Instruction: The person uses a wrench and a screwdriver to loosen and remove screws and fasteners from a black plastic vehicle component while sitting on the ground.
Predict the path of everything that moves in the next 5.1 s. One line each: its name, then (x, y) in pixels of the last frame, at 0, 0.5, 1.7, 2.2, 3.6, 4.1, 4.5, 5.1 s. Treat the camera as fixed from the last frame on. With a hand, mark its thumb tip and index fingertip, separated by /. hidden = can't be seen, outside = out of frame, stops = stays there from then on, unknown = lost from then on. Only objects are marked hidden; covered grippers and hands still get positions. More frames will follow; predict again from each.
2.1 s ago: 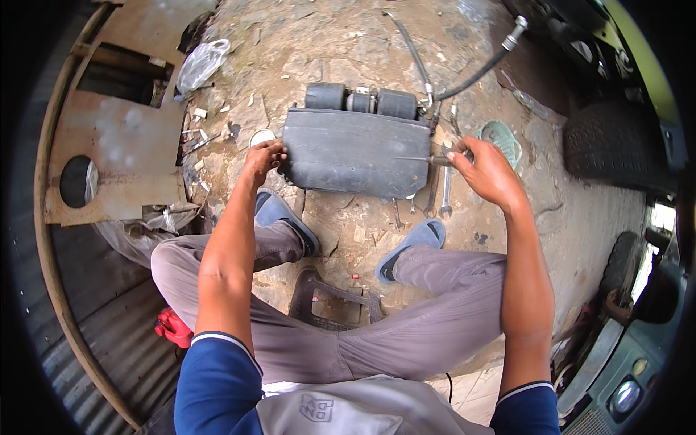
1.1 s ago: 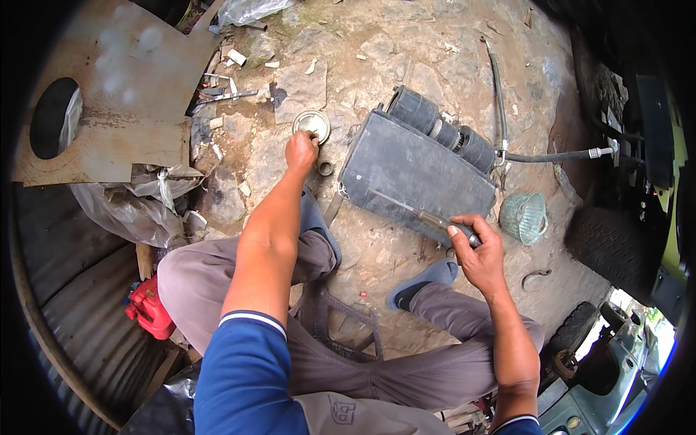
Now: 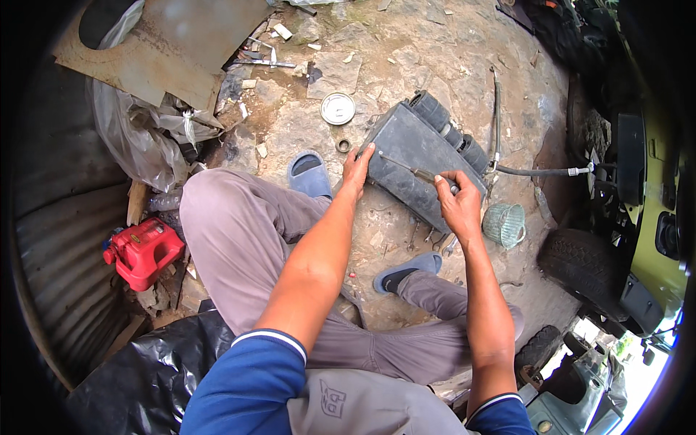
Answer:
long screwdriver with dark handle: (422, 174) (423, 169) (407, 153) (410, 157) (412, 156) (398, 156) (412, 154) (415, 154)
left hand: (373, 145)/(358, 149) (379, 146)/(357, 152) (389, 148)/(364, 154) (390, 148)/(363, 155) (390, 152)/(364, 158) (390, 153)/(363, 159) (391, 150)/(363, 156) (396, 147)/(363, 156)
right hand: (439, 178)/(441, 178) (439, 171)/(444, 173) (419, 144)/(422, 160) (423, 150)/(425, 163) (423, 149)/(418, 158) (414, 163)/(408, 158) (416, 149)/(418, 160) (437, 164)/(429, 152)

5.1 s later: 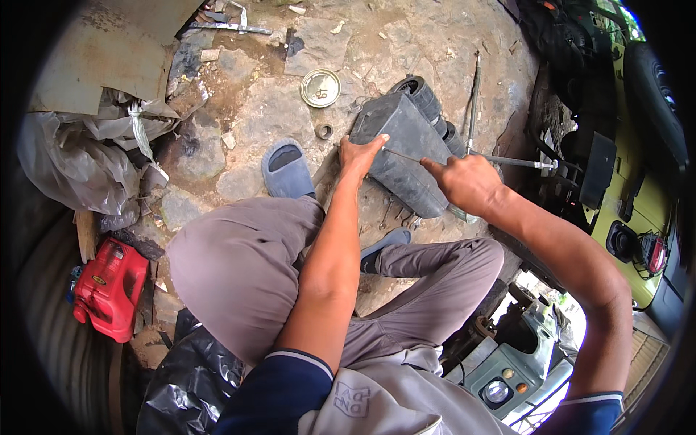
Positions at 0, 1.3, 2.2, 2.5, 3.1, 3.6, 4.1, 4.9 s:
long screwdriver with dark handle: (421, 162) (418, 166) (428, 165) (426, 166) (415, 168) (405, 170) (404, 166) (407, 159)
left hand: (387, 139)/(342, 139) (384, 142)/(342, 141) (380, 130)/(342, 134) (361, 126)/(353, 133) (359, 132)/(349, 141) (355, 132)/(348, 136) (354, 131)/(346, 138) (352, 127)/(347, 135)
right hand: (446, 178)/(435, 161) (442, 184)/(441, 173) (432, 167)/(434, 177) (437, 167)/(427, 167) (427, 171)/(414, 169) (412, 171)/(403, 167) (415, 169)/(404, 167) (425, 169)/(423, 161)

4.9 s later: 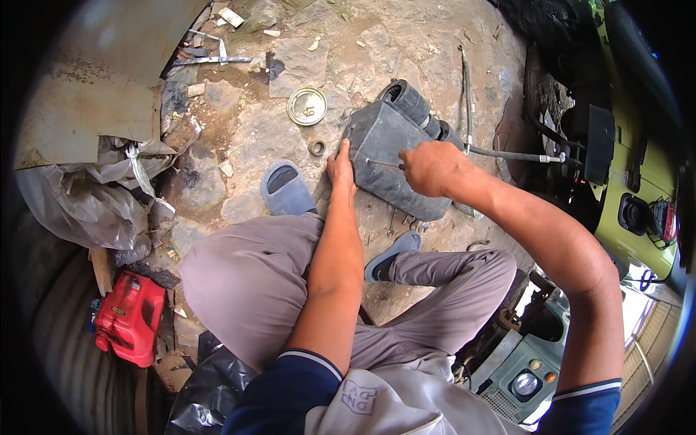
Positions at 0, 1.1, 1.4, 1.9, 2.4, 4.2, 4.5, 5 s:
black plastic vehicle blower housing with hoses: (398, 150) (410, 160) (401, 156) (389, 154) (388, 162) (407, 152) stops
long screwdriver with dark handle: (400, 166) (420, 233) (415, 219) (446, 201) hidden hidden hidden hidden
short screwdriver with reddish handle: hidden (481, 179) (481, 179) (481, 179) (462, 161) (402, 185) (398, 182) (399, 179)
left hand: (347, 140)/(345, 149) (373, 148)/(336, 141) (363, 142)/(328, 137) (354, 140)/(318, 131) (348, 151)/(314, 144) (371, 154)/(347, 141) stops
right hand: (418, 174)/(417, 166) (425, 249)/(421, 240) (419, 234)/(416, 226) (443, 207)/(444, 208) (444, 163)/(444, 166) (402, 188)/(395, 171) (401, 190)/(394, 180) (403, 186)/(396, 173)

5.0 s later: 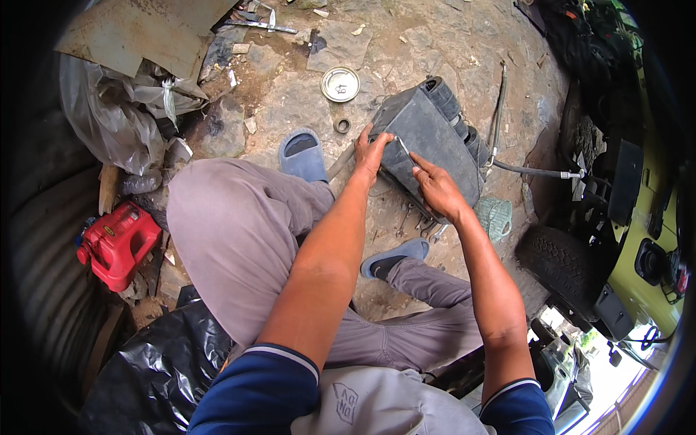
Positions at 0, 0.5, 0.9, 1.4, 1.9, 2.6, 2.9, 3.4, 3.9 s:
short screwdriver with reddish handle: (410, 156) (411, 154) (408, 153) (405, 148) (402, 138) (407, 144) (403, 139) stops
right hand: (416, 171)/(412, 161) (418, 171)/(415, 159) (418, 169)/(413, 158) (416, 167)/(408, 153) (409, 157)/(404, 144) (416, 157)/(410, 147) (413, 154)/(407, 145) (413, 152)/(405, 144) (426, 157)/(407, 144)

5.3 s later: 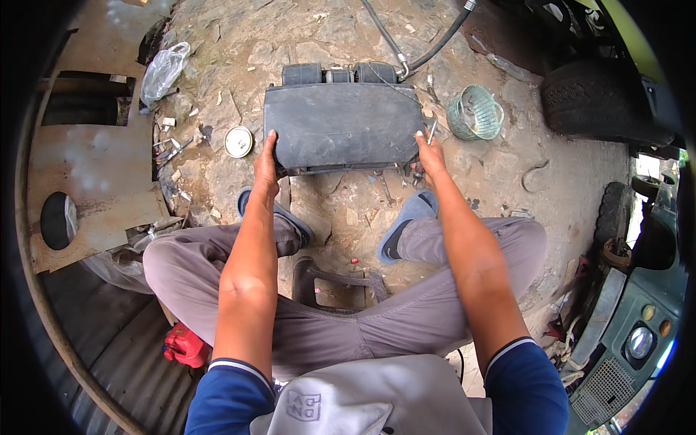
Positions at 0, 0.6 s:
short screwdriver with reddish handle: (430, 139) (437, 109)
left hand: (272, 131)/(278, 138) (263, 108)/(274, 131)
right hand: (418, 132)/(422, 128) (427, 103)/(429, 114)

